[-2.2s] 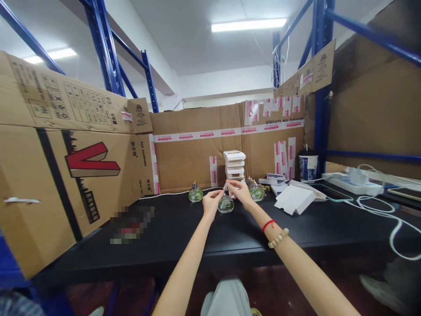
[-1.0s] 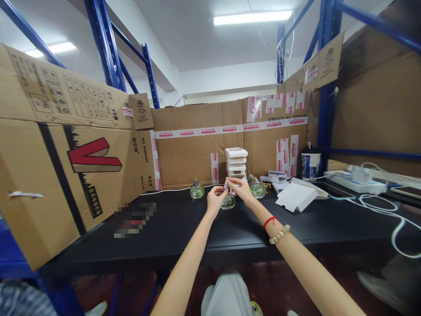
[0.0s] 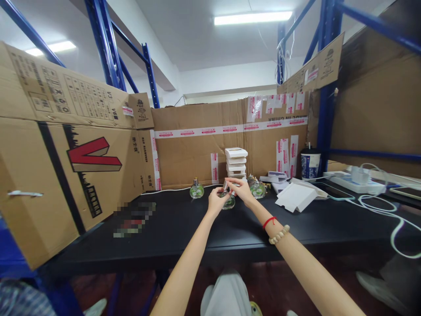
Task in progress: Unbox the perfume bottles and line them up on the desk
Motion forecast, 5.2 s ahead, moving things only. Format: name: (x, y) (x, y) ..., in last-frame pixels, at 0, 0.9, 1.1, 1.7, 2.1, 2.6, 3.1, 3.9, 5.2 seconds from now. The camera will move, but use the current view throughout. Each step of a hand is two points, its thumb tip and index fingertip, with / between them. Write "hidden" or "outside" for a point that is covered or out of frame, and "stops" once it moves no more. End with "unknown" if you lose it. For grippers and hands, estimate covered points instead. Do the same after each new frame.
green glass perfume bottle: (228, 200) (228, 200) (228, 200) (228, 201) (220, 196) (212, 194) (201, 193) (195, 193) (194, 194)
left hand: (231, 193)/(226, 190) (232, 194)/(225, 189) (233, 195)/(227, 192) (234, 196)/(227, 193) (220, 196)/(218, 188) (217, 196)/(210, 188) (202, 194)/(197, 186) (193, 195)/(187, 187) (208, 202)/(213, 206)
right hand: (227, 182)/(225, 179) (224, 185)/(222, 184) (226, 183)/(223, 185) (226, 184)/(223, 187) (224, 199)/(221, 185) (228, 207)/(219, 191) (227, 205)/(221, 201) (228, 205)/(221, 202) (243, 190)/(249, 183)

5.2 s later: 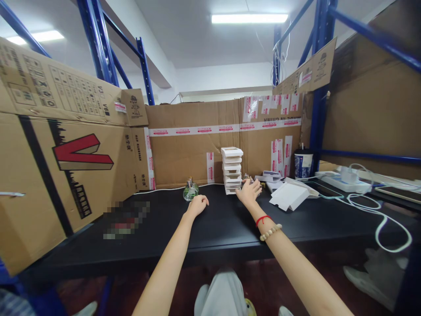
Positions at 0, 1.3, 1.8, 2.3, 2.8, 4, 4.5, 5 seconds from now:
green glass perfume bottle: (252, 189) (243, 192) (237, 199) (231, 200) (226, 202) (219, 200) stops
right hand: (238, 190)/(244, 183) (238, 185)/(243, 183) (232, 188)/(233, 190) (222, 187)/(224, 191) (218, 191)/(219, 192) (217, 203)/(224, 202) unknown

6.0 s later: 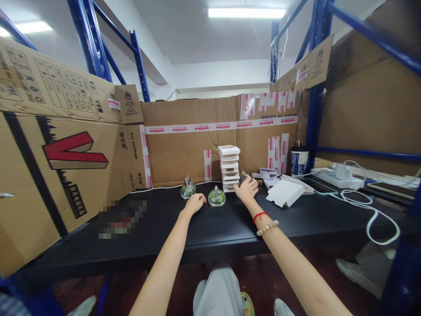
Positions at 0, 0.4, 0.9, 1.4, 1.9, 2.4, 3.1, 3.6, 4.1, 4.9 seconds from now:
right hand: (236, 186)/(247, 177) (235, 191)/(249, 180) (237, 189)/(250, 179) (237, 188)/(251, 178) (241, 191)/(250, 177) (244, 193)/(242, 184) (243, 193)/(241, 190) (242, 195)/(243, 191) (233, 199)/(236, 195) (227, 188)/(225, 187)

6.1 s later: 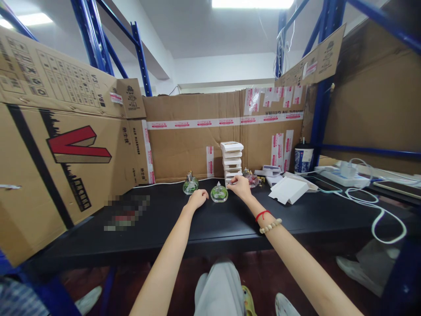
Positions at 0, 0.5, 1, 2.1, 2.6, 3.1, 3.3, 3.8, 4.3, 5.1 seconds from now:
right hand: (229, 185)/(231, 184) (229, 182)/(227, 178) (223, 176)/(221, 174) (220, 180)/(219, 177) (219, 182)/(218, 178) (219, 184)/(217, 180) (219, 184)/(217, 180) (218, 184)/(216, 177) (218, 185)/(217, 178) (218, 186)/(217, 181)

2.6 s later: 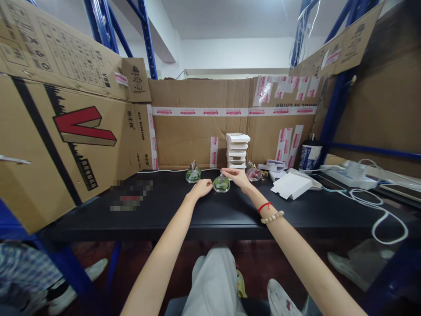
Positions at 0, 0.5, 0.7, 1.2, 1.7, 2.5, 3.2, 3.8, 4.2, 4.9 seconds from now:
right hand: (222, 173)/(221, 169) (222, 174)/(220, 170) (222, 174)/(220, 171) (221, 174)/(219, 167) (221, 176)/(220, 168) (221, 176)/(220, 171) (248, 167)/(247, 164) (250, 172)/(259, 169) (249, 172)/(260, 170) (250, 172)/(262, 173)

